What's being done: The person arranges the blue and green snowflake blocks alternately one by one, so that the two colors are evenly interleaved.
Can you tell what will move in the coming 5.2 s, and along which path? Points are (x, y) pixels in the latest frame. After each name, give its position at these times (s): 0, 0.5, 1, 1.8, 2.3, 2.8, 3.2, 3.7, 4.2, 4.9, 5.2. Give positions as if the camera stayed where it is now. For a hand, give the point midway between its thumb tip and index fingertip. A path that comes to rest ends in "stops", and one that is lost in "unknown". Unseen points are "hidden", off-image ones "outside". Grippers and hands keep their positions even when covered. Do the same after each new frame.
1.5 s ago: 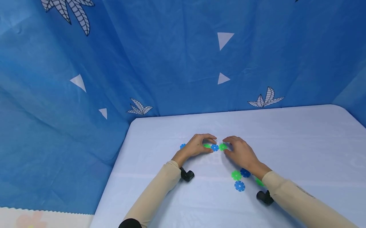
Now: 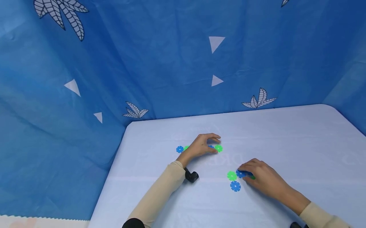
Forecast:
blue snowflake block: (240, 174) (240, 173) (241, 174) (240, 167) (233, 156) (228, 150) stops
right hand: (242, 176) (242, 176) (242, 176) (241, 169) (234, 158) (229, 151) (228, 151) (228, 151) (227, 151) (228, 149) (230, 155)

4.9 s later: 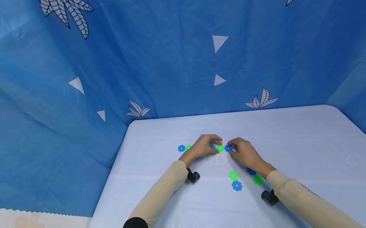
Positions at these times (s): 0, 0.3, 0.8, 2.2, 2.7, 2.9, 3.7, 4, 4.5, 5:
green snowflake block: (233, 175) (233, 175) (233, 175) (235, 175) (237, 163) (238, 159) (238, 151) stops
left hand: (222, 147) (222, 147) (222, 147) (231, 147) stops
right hand: (230, 149) (232, 155) (236, 174) (234, 179) (237, 165) (238, 161) (238, 152) stops

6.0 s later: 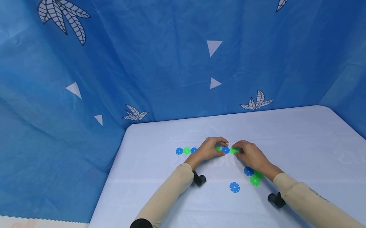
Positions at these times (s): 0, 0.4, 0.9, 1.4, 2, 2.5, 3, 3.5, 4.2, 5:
blue snowflake block: (234, 187) (234, 187) (234, 187) (235, 187) (236, 188) (237, 188) (242, 171) (244, 158) (244, 151) (242, 151)
left hand: (228, 149) (228, 149) (228, 149) (230, 148) (237, 149) stops
right hand: (235, 152) (236, 155) (234, 185) (236, 190) (236, 192) (237, 191) (242, 172) (245, 159) (244, 153) (243, 153)

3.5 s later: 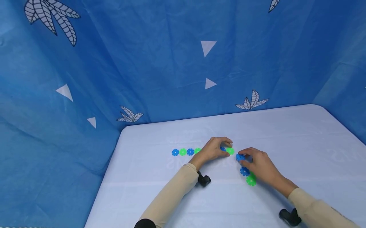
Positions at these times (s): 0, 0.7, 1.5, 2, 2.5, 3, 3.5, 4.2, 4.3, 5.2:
left hand: (232, 150) (232, 150) (232, 149) (232, 150) (232, 150) (232, 150) (232, 150) (241, 149) stops
right hand: (241, 159) (240, 153) (239, 153) (239, 153) (240, 152) (249, 157) (254, 175) stops

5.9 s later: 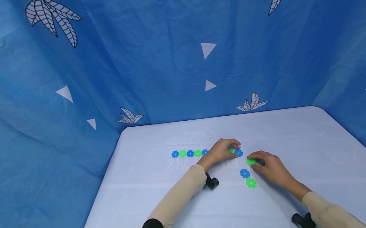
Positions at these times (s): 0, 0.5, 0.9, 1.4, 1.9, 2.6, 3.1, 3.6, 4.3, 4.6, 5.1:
green snowflake block: (252, 161) (249, 154) stops
blue snowflake block: (245, 174) (245, 174) (245, 174) (245, 174) (245, 174) (245, 174) (245, 174) (245, 173) (245, 173) (247, 173) (255, 165)
left hand: (241, 152) (241, 152) (241, 152) (241, 152) (241, 152) (240, 152) (240, 151) (247, 151) stops
right hand: (251, 163) (249, 156) (247, 155) (247, 156) (248, 154) (244, 172) (244, 176) (243, 175) (243, 176) (245, 175) (255, 166)

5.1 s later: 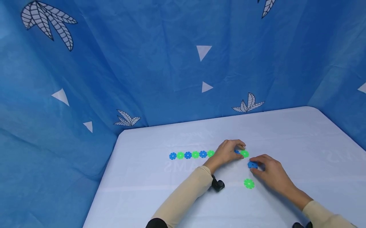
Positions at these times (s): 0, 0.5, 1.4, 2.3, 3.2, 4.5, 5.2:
blue snowflake block: (252, 165) (254, 156) stops
green snowflake block: (249, 184) (249, 184) (249, 184) (249, 184) (249, 184) (258, 192) (260, 166)
left hand: (246, 153) (246, 152) (246, 153) (246, 153) (246, 153) (255, 153) (255, 153)
right hand: (252, 166) (254, 157) (253, 154) (257, 159) (249, 186) (257, 195) (261, 169)

